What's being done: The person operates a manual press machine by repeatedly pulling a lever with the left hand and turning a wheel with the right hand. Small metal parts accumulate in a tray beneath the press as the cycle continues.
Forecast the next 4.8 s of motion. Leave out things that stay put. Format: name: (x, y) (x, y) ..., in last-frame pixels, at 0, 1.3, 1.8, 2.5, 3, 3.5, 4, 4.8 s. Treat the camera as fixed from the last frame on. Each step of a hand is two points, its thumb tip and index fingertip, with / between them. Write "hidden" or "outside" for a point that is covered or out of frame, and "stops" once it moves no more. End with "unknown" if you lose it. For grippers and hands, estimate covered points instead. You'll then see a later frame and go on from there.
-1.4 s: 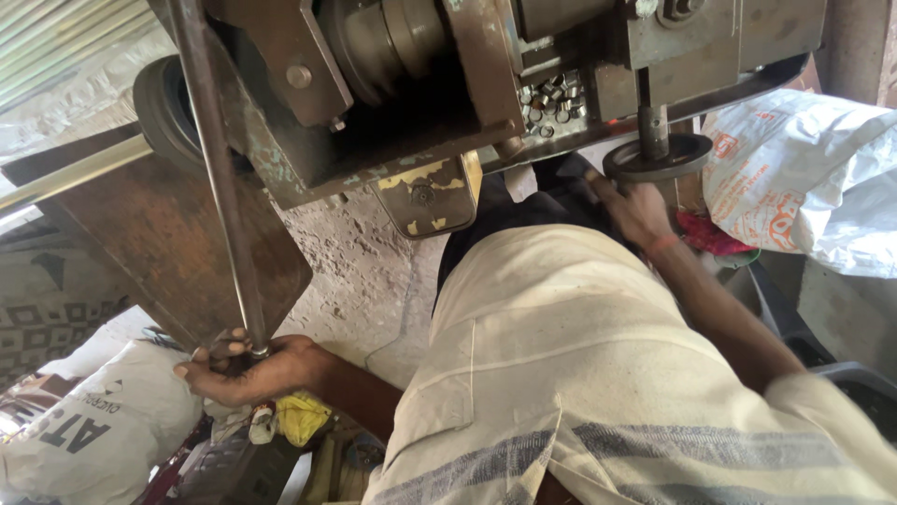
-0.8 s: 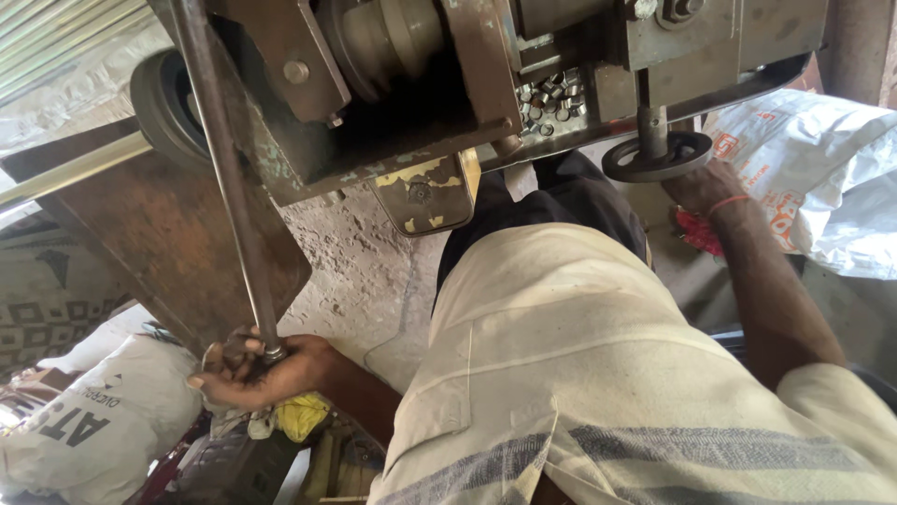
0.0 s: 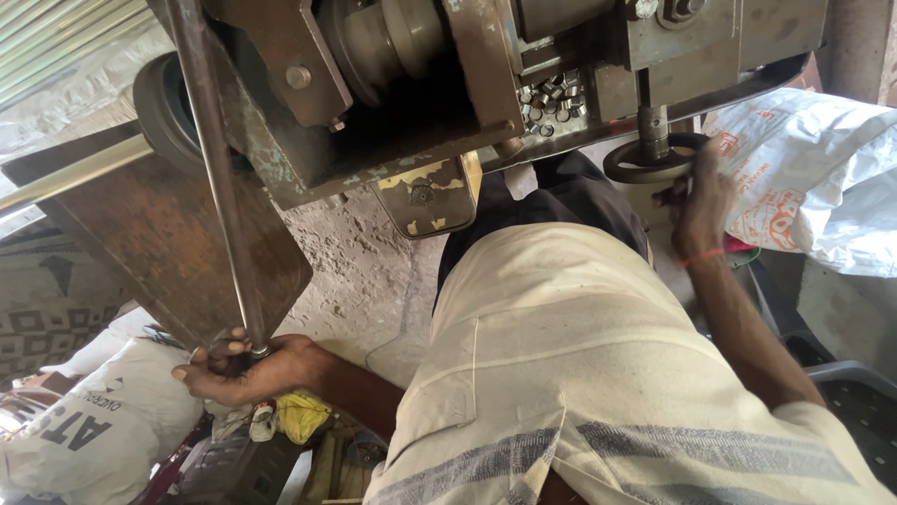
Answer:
left hand: (176, 379)/(200, 355) (248, 356)/(212, 372) (178, 378)/(205, 357) (180, 379)/(203, 354) (180, 379)/(204, 357) (247, 342)/(213, 376) (175, 378)/(200, 358) (184, 376)/(207, 352)
right hand: (700, 152)/(662, 167) (637, 191)/(634, 180) (659, 170)/(650, 160) (743, 134)/(679, 153) (617, 186)/(615, 191) (637, 192)/(634, 186) (657, 175)/(646, 172) (740, 134)/(684, 149)

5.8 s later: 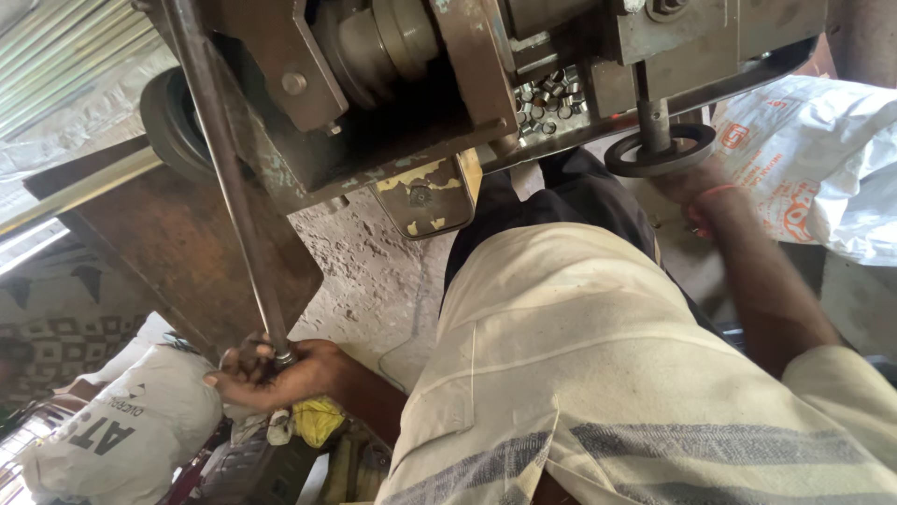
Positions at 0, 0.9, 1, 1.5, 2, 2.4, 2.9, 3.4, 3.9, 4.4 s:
left hand: (208, 383)/(228, 360) (185, 377)/(209, 356) (187, 379)/(210, 355) (188, 379)/(208, 359) (190, 384)/(206, 361) (184, 382)/(210, 360) (184, 375)/(209, 358) (183, 377)/(209, 357) (188, 372)/(214, 356) (229, 373)/(204, 368)
right hand: (654, 179)/(647, 166) (733, 131)/(685, 149) (751, 125)/(692, 139) (680, 150)/(662, 179) (651, 198)/(638, 189) (627, 174)/(632, 173) (632, 164)/(630, 183) (750, 114)/(689, 139) (638, 153)/(638, 163) (645, 165)/(638, 156)

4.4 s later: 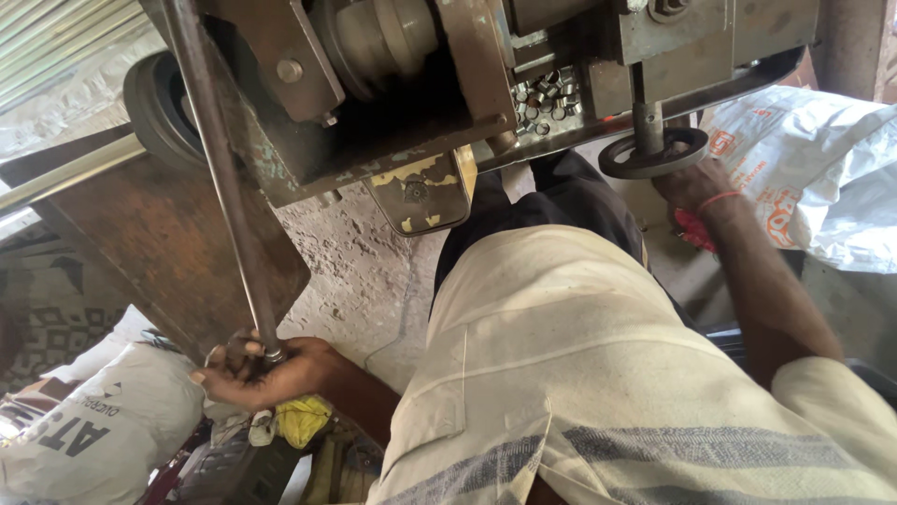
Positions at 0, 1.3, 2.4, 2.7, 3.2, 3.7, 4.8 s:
left hand: (218, 371)/(191, 366) (171, 378)/(199, 353) (174, 370)/(201, 354) (169, 377)/(199, 359) (177, 373)/(203, 355) (179, 374)/(198, 349) (220, 355)/(182, 363)
right hand: (636, 166)/(629, 157) (767, 120)/(708, 168) (614, 197)/(613, 197) (625, 165)/(632, 161) (749, 125)/(685, 147) (685, 150)/(670, 173) (663, 173)/(651, 170)

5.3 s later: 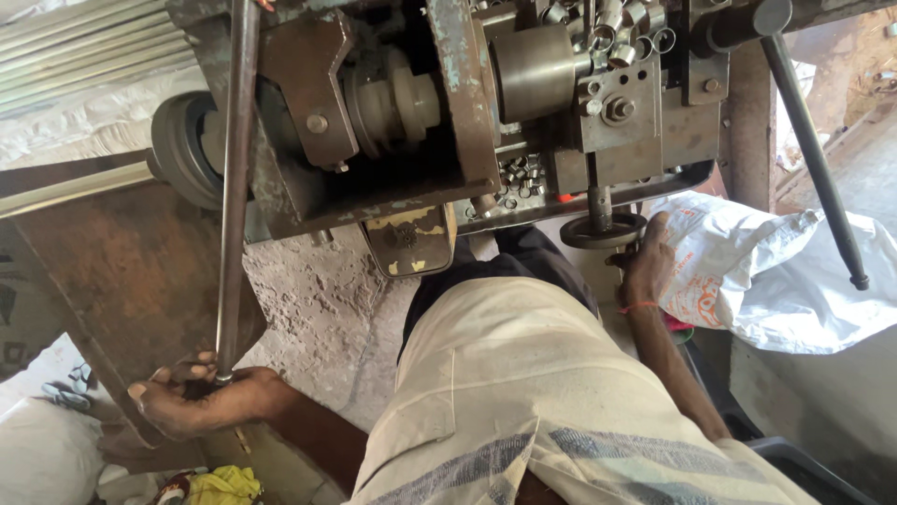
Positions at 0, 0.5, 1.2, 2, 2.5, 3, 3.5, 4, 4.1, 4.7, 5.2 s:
left hand: (155, 408)/(139, 375) (140, 396)/(149, 372) (203, 372)/(166, 392) (186, 375)/(144, 385) (176, 385)/(143, 379) (192, 372)/(151, 384) (197, 394)/(161, 381) (170, 393)/(141, 379) (160, 403)/(136, 377) (206, 362)/(163, 383) (193, 367)/(150, 380)
right hand: (665, 220)/(624, 229) (674, 214)/(631, 241) (579, 263)/(575, 251) (578, 240)/(573, 252) (668, 210)/(623, 230) (571, 253)/(574, 255) (590, 240)/(588, 233) (606, 240)/(596, 233) (579, 250)/(574, 248) (663, 206)/(620, 226) (565, 241)/(568, 241)

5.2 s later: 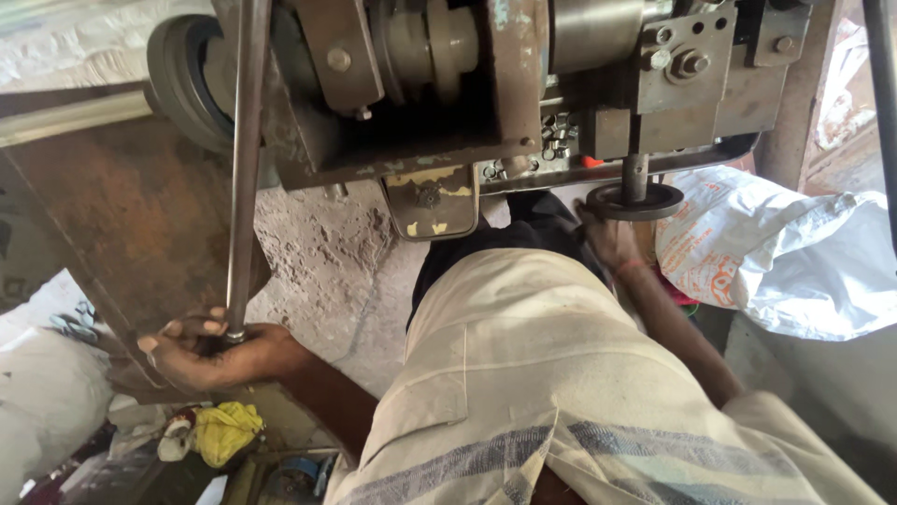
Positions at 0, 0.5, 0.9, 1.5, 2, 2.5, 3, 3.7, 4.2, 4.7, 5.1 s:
long steel lever: (247, 146) (265, 157) (247, 157) (249, 156) (237, 152) (239, 141) (247, 145) (246, 149) (247, 147) (236, 146) (245, 141)
left hand: (196, 326)/(151, 339) (195, 358)/(176, 336) (199, 323)/(167, 348) (190, 324)/(155, 341) (200, 331)/(161, 359) (186, 338)/(154, 331) (184, 341)/(147, 339) (191, 343)/(154, 337) (193, 346)/(160, 333) (168, 345)/(145, 333) (215, 335)/(171, 348)
right hand: (592, 216)/(595, 215) (610, 210)/(607, 203) (623, 231)/(616, 224) (711, 190)/(663, 202) (707, 187)/(664, 210) (642, 229)/(635, 234) (594, 224)/(597, 219) (707, 197)/(660, 206) (698, 196)/(661, 217) (635, 235)/(622, 230) (610, 220)/(608, 214)

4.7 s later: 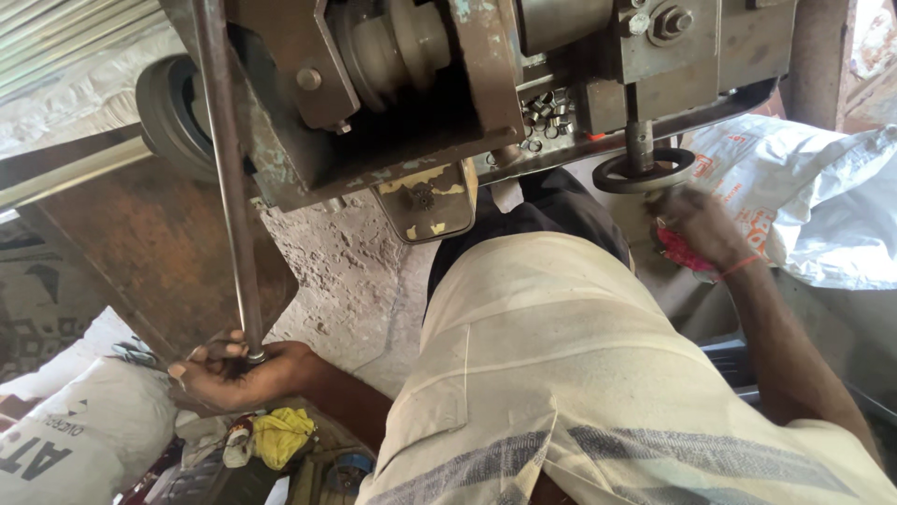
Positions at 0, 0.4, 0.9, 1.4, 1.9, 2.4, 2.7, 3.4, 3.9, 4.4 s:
left hand: (193, 367)/(171, 358) (229, 357)/(189, 374) (172, 379)/(194, 350) (207, 360)/(175, 357) (205, 361)/(172, 359) (222, 351)/(178, 371) (193, 381)/(172, 359) (210, 364)/(173, 366) (178, 378)/(192, 354) (199, 368)/(174, 354)
right hand: (655, 202)/(641, 198) (627, 187)/(626, 181) (614, 198)/(610, 188) (724, 147)/(670, 175) (621, 180)/(619, 204) (632, 208)/(618, 204) (612, 190)/(607, 181) (711, 163)/(661, 175) (729, 149)/(674, 188) (662, 197)/(653, 203)

